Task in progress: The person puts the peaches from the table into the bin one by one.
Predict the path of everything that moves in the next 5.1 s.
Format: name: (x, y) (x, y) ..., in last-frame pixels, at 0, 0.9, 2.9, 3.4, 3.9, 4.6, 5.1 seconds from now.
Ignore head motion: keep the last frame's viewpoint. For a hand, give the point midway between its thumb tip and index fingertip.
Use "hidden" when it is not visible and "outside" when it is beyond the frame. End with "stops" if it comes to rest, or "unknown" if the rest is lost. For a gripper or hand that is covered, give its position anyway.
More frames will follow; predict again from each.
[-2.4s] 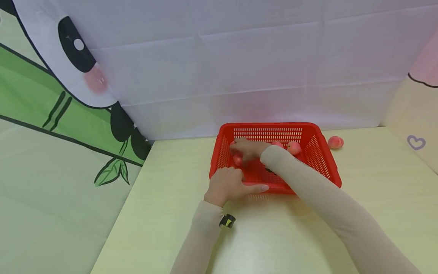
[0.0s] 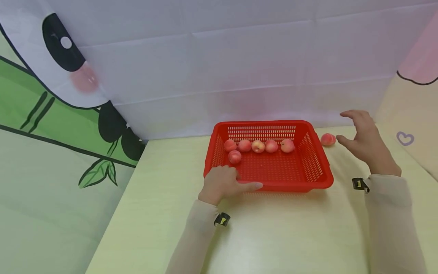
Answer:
right hand: (334, 125) (303, 140) unknown

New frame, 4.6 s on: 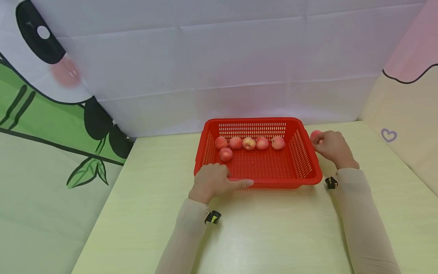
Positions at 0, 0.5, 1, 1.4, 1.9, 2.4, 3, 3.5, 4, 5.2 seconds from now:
pink and yellow peach: hidden hidden (347, 125) (360, 132) (360, 149) (337, 142) (294, 127) (274, 122) (259, 119) hidden
right hand: (307, 145) (312, 138) (322, 125) (331, 129) (329, 144) (306, 138) (273, 124) (257, 122) (243, 120) (230, 134)

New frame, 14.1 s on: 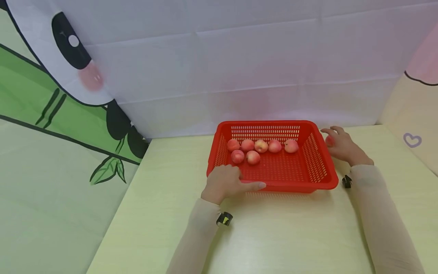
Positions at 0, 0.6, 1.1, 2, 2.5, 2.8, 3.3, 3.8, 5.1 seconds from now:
pink peach: (331, 141) (331, 144) (331, 148) (335, 150) hidden hidden hidden hidden (353, 132)
right hand: (314, 140) (318, 147) (322, 151) (325, 153) (324, 152) (323, 152) (323, 150) (327, 145) (336, 132)

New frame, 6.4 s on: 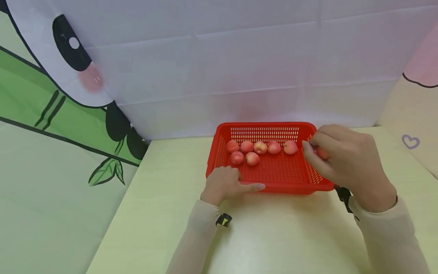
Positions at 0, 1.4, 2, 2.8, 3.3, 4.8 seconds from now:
pink peach: (322, 152) hidden hidden (263, 151) (265, 153) (266, 160)
right hand: (306, 148) (261, 134) (253, 149) (256, 154) (257, 156) (256, 163)

